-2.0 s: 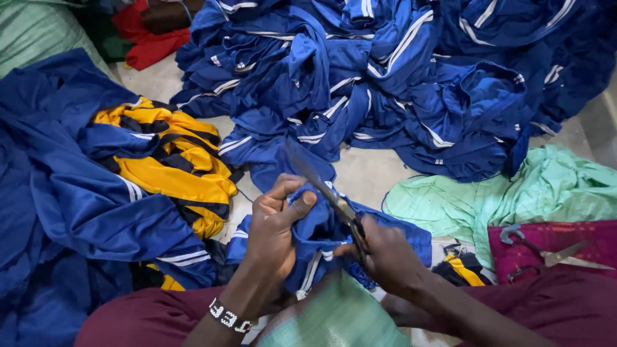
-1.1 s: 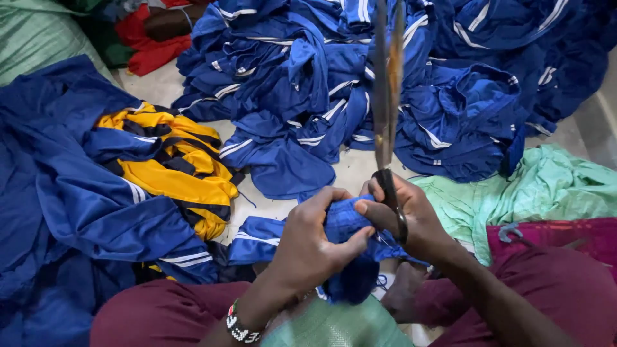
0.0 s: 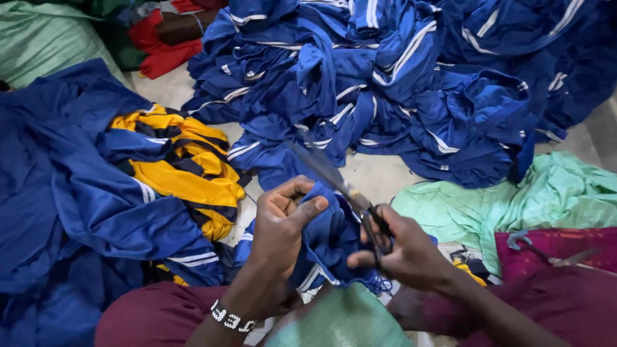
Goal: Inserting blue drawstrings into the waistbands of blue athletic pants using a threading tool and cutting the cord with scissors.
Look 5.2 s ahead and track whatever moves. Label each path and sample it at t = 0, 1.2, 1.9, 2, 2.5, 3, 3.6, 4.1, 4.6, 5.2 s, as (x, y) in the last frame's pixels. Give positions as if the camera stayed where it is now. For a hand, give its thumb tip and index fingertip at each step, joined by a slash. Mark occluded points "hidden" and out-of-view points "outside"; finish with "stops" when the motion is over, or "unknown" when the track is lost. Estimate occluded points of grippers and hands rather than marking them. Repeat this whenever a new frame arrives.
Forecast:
large black-handled scissors: (355, 197) (351, 218) (421, 185) (433, 190) (447, 187) (473, 211) stops
blue athletic pants with white stripes: (330, 236) (330, 248) (321, 223) (323, 220) (323, 216) (311, 212) (324, 225) (336, 230) (343, 232) (341, 243)
thin metal threading needle: hidden hidden hidden hidden (377, 211) (383, 179) (390, 140) (357, 180) (359, 192) hidden
blue drawstring cord: (384, 199) (384, 199) (384, 199) (384, 199) (384, 199) (384, 199) (370, 179) (369, 195) (372, 203) hidden
left hand: (325, 207)/(319, 198) (321, 216)/(316, 199) (295, 181)/(293, 175) (294, 182)/(292, 177) (290, 191)/(295, 186) (294, 187)/(295, 181) (302, 182)/(306, 180) (333, 199)/(336, 174) (336, 214)/(347, 187) (342, 217)/(354, 192)
right hand: (351, 265)/(368, 239) (341, 287)/(375, 247) (408, 192)/(424, 209) (423, 205)/(438, 222) (454, 235)/(461, 236) (374, 242)/(380, 243) (385, 142)/(386, 137) (368, 176)/(367, 181) (369, 188)/(373, 195) (343, 210)/(329, 180)

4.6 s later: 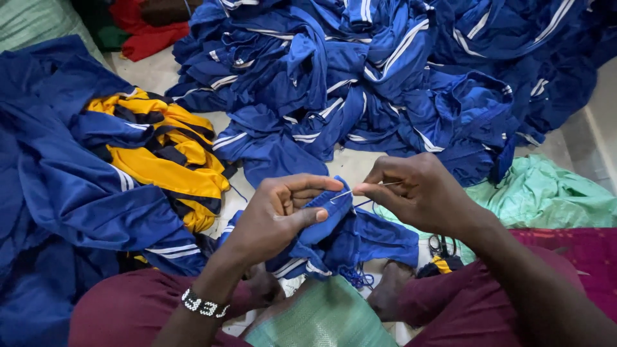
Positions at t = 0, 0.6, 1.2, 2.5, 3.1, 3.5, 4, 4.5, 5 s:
blue athletic pants with white stripes: (333, 231) (330, 243) (347, 226) (346, 242) (360, 223) (360, 233) (349, 203) (337, 236) (351, 246)
left hand: (326, 212)/(338, 186) (332, 217)/(345, 191) (326, 187)/(325, 181) (332, 205)/(336, 199) (334, 203)/(347, 195) (347, 207)/(348, 213) (308, 180)/(313, 197) (325, 205)/(328, 195) (347, 211)/(343, 204)
right hand: (361, 188)/(365, 195) (333, 209)/(320, 178) (362, 169)/(364, 161) (332, 202)/(338, 176) (363, 171)/(368, 172) (368, 157)/(340, 182) (400, 159)/(401, 121) (335, 218)/(344, 188) (323, 221)/(322, 182)

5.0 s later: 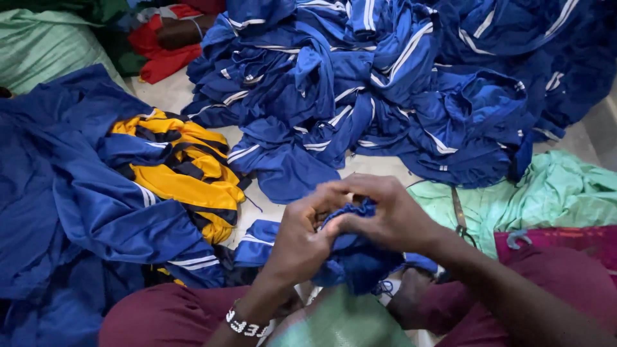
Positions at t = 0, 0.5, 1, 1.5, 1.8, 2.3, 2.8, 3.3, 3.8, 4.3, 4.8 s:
blue athletic pants with white stripes: (357, 253) (367, 222) (362, 227) (370, 240) (349, 252) (367, 241) (356, 217) (368, 231) (368, 252) (349, 213) (351, 227)
left hand: (351, 217)/(347, 211) (323, 216)/(336, 198) (335, 215)/(339, 207) (347, 218)/(353, 213) (340, 225)/(345, 222) (350, 219)/(351, 220) (304, 222)/(324, 199) (351, 220)/(355, 222) (354, 227)/(355, 215) (318, 185)/(314, 214) (327, 212)/(328, 206)
right hand: (327, 228)/(325, 190) (385, 180)/(394, 181) (363, 192)/(366, 184) (362, 193)/(369, 193) (338, 231)/(330, 202) (351, 202)/(353, 187) (383, 174)/(386, 172) (380, 186)/(386, 188) (341, 202)/(355, 204) (403, 157)/(407, 175) (359, 203)/(367, 194)

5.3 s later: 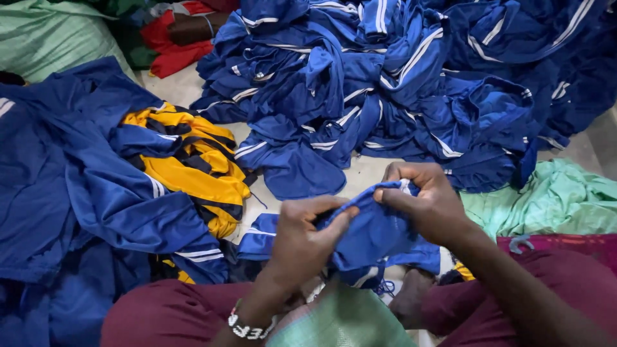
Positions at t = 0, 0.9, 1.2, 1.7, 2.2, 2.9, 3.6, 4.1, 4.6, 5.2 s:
blue athletic pants with white stripes: (371, 231) (360, 248) (363, 233) (366, 245) (384, 237) (386, 237) (365, 237) (400, 240) (380, 234) (366, 233)
left hand: (353, 217)/(355, 209) (346, 216)/(353, 216) (326, 222)/(343, 203) (352, 220)/(358, 220) (372, 205)/(361, 233) (372, 215)/(370, 242) (391, 254)/(375, 285) (419, 296)/(381, 329) (368, 201)/(371, 204) (352, 198)/(369, 186)
right hand: (374, 201)/(387, 208) (351, 207)/(356, 190) (365, 207)/(369, 195) (362, 199)/(371, 207) (415, 169)/(372, 206) (378, 228)/(380, 213) (376, 221)/(385, 208) (448, 190)/(449, 192) (388, 239)/(366, 175) (357, 200)/(360, 180)

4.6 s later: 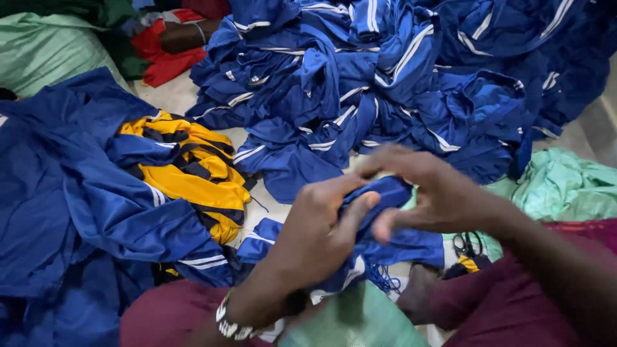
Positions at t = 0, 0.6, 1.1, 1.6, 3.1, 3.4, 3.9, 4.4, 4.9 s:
blue athletic pants with white stripes: (381, 231) (368, 231) (373, 230) (377, 246) (363, 242) (374, 234) (369, 239) stops
left hand: (366, 200)/(370, 202) (351, 197)/(367, 184) (353, 211)/(352, 207) (359, 230)/(356, 223) (340, 216)/(346, 222) (351, 219)/(356, 217) (347, 220)/(347, 218) (348, 227)/(357, 226) (358, 223)/(356, 237)
right hand: (389, 237)/(365, 173) (357, 198)/(359, 178) (390, 191)/(392, 191) (375, 222)/(369, 212) (372, 215)/(368, 216) (381, 203)/(379, 203) (378, 214)/(379, 209) (368, 214)/(369, 212) (379, 218)/(378, 218)

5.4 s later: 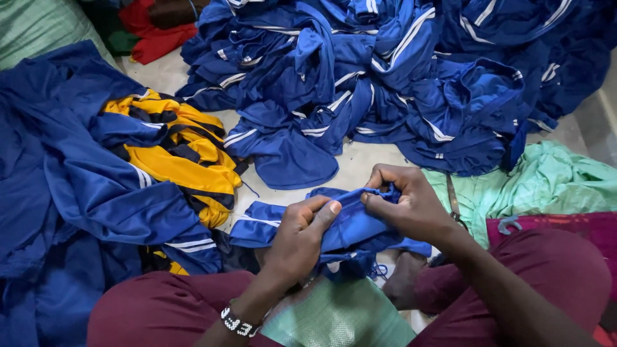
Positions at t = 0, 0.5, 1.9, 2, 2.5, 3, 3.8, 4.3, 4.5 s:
blue athletic pants with white stripes: (355, 231) (355, 236) (362, 234) (366, 240) (356, 235) (349, 238) (349, 230) (348, 235) (348, 236)
left hand: (336, 204)/(351, 220) (342, 217)/(347, 221) (344, 224)/(346, 228) (340, 229)/(344, 228) (337, 225)/(339, 224) (334, 219)/(337, 223) (327, 214)/(335, 219) (333, 220)/(338, 231) (332, 218)/(338, 231)
right hand: (362, 201)/(367, 202) (355, 212)/(355, 202) (381, 219)/(378, 219) (378, 223)/(375, 220) (364, 214)/(369, 216) (349, 216)/(352, 212) (365, 205)/(369, 210) (366, 209)/(373, 213) (364, 215)/(374, 216)

